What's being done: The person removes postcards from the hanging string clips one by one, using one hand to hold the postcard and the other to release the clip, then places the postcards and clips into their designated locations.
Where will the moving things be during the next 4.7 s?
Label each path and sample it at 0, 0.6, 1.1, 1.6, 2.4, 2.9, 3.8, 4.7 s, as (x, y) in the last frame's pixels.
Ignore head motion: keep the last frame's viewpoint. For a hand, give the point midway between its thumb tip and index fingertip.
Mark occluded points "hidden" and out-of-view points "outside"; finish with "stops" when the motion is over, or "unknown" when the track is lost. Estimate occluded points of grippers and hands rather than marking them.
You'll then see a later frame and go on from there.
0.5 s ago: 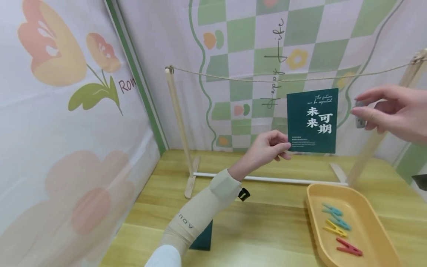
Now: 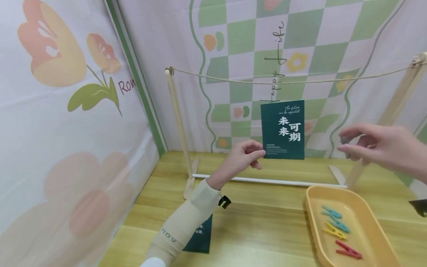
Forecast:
dark green postcard with large white characters: (283, 130) (267, 139) (254, 150) (231, 157) (220, 174) (214, 195) (200, 217) hidden
gray clothespin: (346, 145) (335, 178) (328, 207) (331, 232) hidden hidden (350, 262) (350, 262)
left hand: (274, 152) (260, 159) (248, 169) (225, 175) (213, 190) (205, 207) (192, 232) unknown
right hand: (350, 146) (337, 175) (331, 211) (334, 237) (348, 255) (348, 255) (329, 234) unknown

